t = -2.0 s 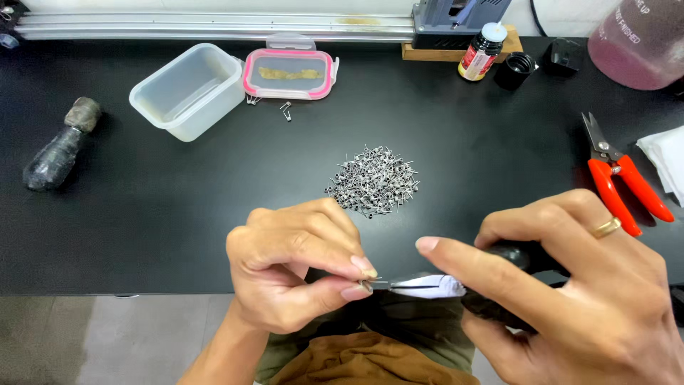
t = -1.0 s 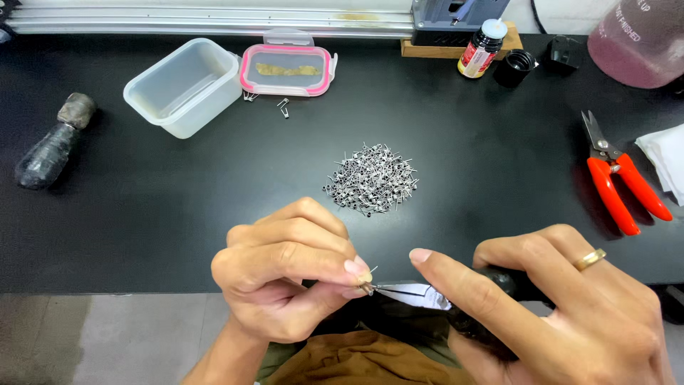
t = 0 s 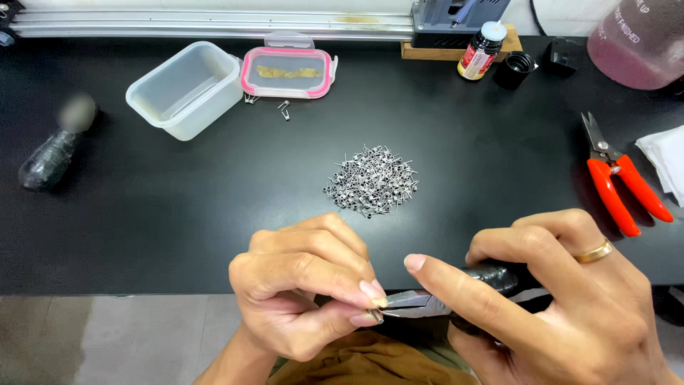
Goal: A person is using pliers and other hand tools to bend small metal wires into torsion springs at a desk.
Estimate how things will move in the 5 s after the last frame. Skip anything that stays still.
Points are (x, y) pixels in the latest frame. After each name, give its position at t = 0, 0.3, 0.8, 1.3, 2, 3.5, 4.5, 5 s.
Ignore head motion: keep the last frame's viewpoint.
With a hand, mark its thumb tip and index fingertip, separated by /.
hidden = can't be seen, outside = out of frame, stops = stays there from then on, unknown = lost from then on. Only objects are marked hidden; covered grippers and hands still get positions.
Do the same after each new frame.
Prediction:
needle-nose pliers with black taped handles: (479, 296) (477, 297) (478, 296) (481, 295) (501, 283) (386, 303) (394, 311) (397, 322)
small screwdriver with black and yellow handle: hidden hidden hidden hidden (339, 286) (349, 224) (347, 238) (345, 238)
small metal torsion spring: (377, 313) (378, 317) (376, 313) (378, 308) (408, 288) (383, 222) (378, 238) (373, 238)
left hand: (381, 301)/(372, 300) (380, 303)/(370, 303) (379, 295)/(368, 299) (381, 293)/(370, 297) (401, 284)/(394, 279) (370, 238)/(385, 226) (362, 251)/(378, 241) (361, 253)/(375, 239)
right hand: (494, 278)/(419, 266) (494, 273)/(417, 270) (496, 280)/(420, 266) (493, 282)/(422, 264) (475, 295)/(452, 235) (382, 296)/(352, 274) (386, 305)/(359, 295) (391, 321)/(362, 305)

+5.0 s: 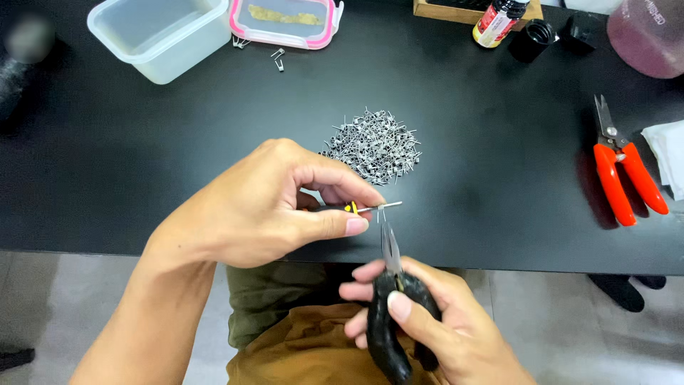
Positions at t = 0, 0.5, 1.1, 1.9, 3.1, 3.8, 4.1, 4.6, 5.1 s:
needle-nose pliers with black taped handles: (398, 302) (390, 293) (423, 274) (440, 244) (559, 178) (561, 181) (560, 182) (548, 178) (491, 167)
small screwdriver with black and yellow handle: (348, 209) (352, 208) (352, 217) (352, 233) (217, 126) (250, 140) (225, 118) (228, 92) (314, 169)
small metal torsion spring: (381, 210) (386, 207) (386, 221) (389, 238) (276, 139) (276, 139) (276, 139) (264, 90) (254, 38)
left hand: (367, 226)/(382, 211) (373, 227)/(387, 212) (370, 233)/(386, 223) (369, 256)/(392, 242) (232, 135)/(239, 147) (263, 148)/(272, 153) (231, 128)/(254, 118) (240, 117)/(230, 79) (321, 179)/(339, 167)
right hand: (394, 301)/(359, 282) (386, 287)/(352, 271) (422, 268)/(389, 235) (387, 246)/(404, 228) (541, 170)/(539, 155) (540, 170)/(539, 156) (538, 172)/(540, 157) (558, 175)/(532, 148) (445, 195)/(448, 164)

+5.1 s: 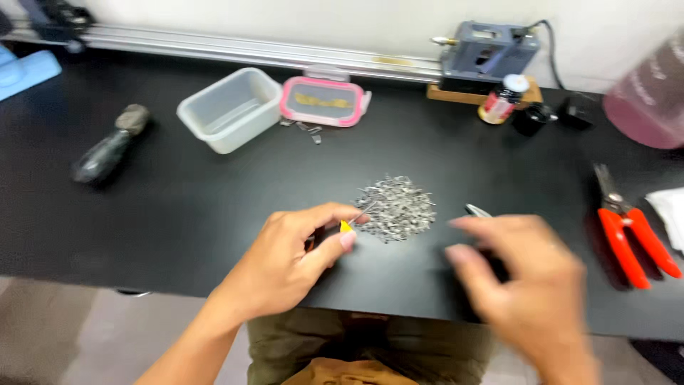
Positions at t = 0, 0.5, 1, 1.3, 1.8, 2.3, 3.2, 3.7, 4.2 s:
needle-nose pliers with black taped handles: (492, 230) (525, 245) (525, 245) (525, 245) (523, 248) (481, 272) (453, 273) (475, 285) (474, 278)
small screwdriver with black and yellow handle: (344, 227) (359, 229) (387, 274) (395, 289) (394, 284) (388, 237) (383, 237) (387, 243) (389, 247)
small metal torsion spring: hidden (386, 247) (433, 260) (429, 279) (421, 277) (410, 216) (407, 218) (411, 227) (416, 236)
left hand: (350, 235)/(365, 225) (368, 238)/(380, 226) (399, 288)/(411, 276) (407, 303)/(420, 293) (402, 299)/(428, 277) (398, 247)/(419, 211) (393, 248)/(415, 208) (399, 253)/(413, 219) (400, 256)/(418, 235)
right hand: (456, 252)/(457, 225) (394, 258)/(391, 248) (439, 262)/(465, 262) (431, 280)/(434, 277) (502, 252)/(513, 228) (464, 276)/(463, 237) (440, 272)/(442, 233) (467, 288)/(459, 251) (465, 277)/(454, 247)

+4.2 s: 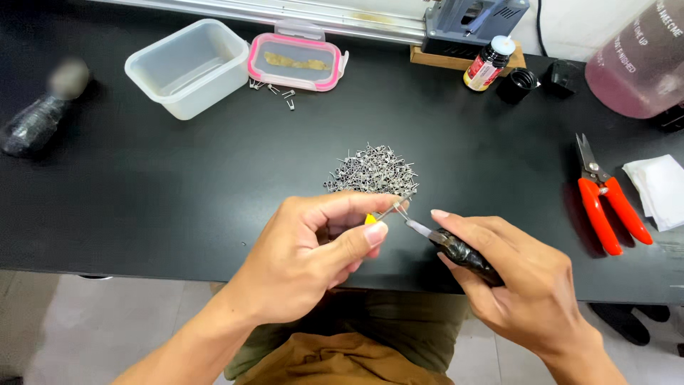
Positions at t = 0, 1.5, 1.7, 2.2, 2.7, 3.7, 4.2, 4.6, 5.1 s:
needle-nose pliers with black taped handles: (457, 250) (454, 262) (454, 259) (451, 255) (450, 258) (444, 280) (478, 301) (460, 304) (460, 301)
small screwdriver with black and yellow handle: (369, 220) (367, 227) (366, 226) (350, 236) (351, 243) (324, 232) (318, 268) hidden hidden
small metal torsion spring: (398, 207) (391, 215) (391, 214) (380, 219) (378, 225) (375, 218) (364, 274) (369, 299) (374, 291)
left hand: (381, 229)/(400, 207) (376, 238)/(393, 220) (376, 236)/(392, 216) (364, 244)/(381, 231) (370, 224)/(374, 235) (360, 219)/(369, 218) (360, 271)/(360, 265) (371, 291)/(368, 285) (376, 282)/(372, 279)
right hand: (448, 250)/(437, 219) (446, 264)/(434, 228) (448, 266)/(433, 227) (448, 263)/(429, 225) (455, 267)/(431, 228) (442, 303)/(427, 232) (470, 289)/(434, 258) (444, 285)/(415, 266) (461, 289)/(416, 263)

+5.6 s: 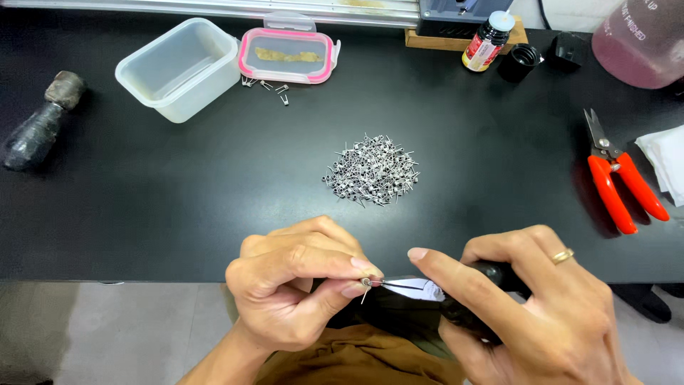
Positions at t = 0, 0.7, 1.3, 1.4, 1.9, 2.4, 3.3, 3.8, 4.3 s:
needle-nose pliers with black taped handles: (468, 293) (473, 292) (462, 299) (462, 299) (466, 302) (465, 303) (465, 296) (470, 301) (483, 286)
small metal torsion spring: (368, 283) (372, 294) (371, 293) (370, 293) (367, 307) (365, 303) (376, 296) (371, 303) (371, 306)
left hand: (366, 274)/(362, 274) (369, 278)/(366, 278) (368, 278)/(358, 281) (368, 278)/(358, 281) (366, 301)/(361, 298) (370, 297)/(360, 293) (379, 290)/(371, 289) (374, 297)/(367, 292) (372, 301)/(365, 297)
right hand: (469, 285)/(423, 257) (462, 282)/(427, 253) (461, 294)/(417, 260) (460, 294)/(414, 261) (454, 296)/(407, 274) (470, 297)/(415, 268) (471, 273)/(419, 263) (475, 285)/(420, 265) (469, 281)/(431, 258)

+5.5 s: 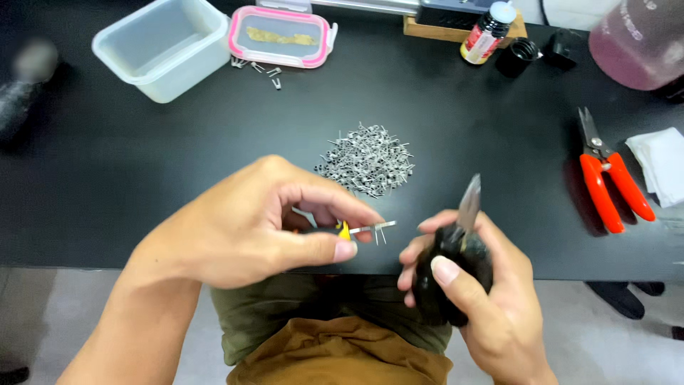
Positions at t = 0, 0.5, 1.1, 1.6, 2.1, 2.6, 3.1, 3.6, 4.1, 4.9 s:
needle-nose pliers with black taped handles: (455, 257) (373, 293) (370, 294) (384, 303) (383, 301) (430, 267) (443, 250) (532, 193) (527, 197) (527, 197)
small screwdriver with black and yellow handle: (341, 231) (335, 212) (340, 215) (336, 221) (336, 226) (348, 239) (356, 249) (346, 241) (350, 241) (365, 253)
small metal torsion spring: (379, 229) (371, 208) (374, 209) (368, 220) (368, 224) (382, 237) (391, 247) (380, 235) (382, 236) (402, 247)
left hand: (357, 250)/(381, 228) (355, 231)/(371, 211) (355, 227)/(369, 211) (353, 238)/(368, 220) (353, 240)/(368, 226) (363, 258)/(383, 237) (371, 267)/(397, 260) (358, 264)/(380, 242) (361, 262)/(383, 243) (377, 278)/(414, 230)
right hand: (435, 260)/(425, 233) (372, 290)/(339, 268) (365, 284)/(339, 275) (378, 302)/(346, 283) (376, 297)/(348, 288) (433, 255)/(405, 242) (394, 255)/(409, 236) (511, 192)/(520, 160) (519, 192)/(542, 167) (393, 252)/(436, 199)

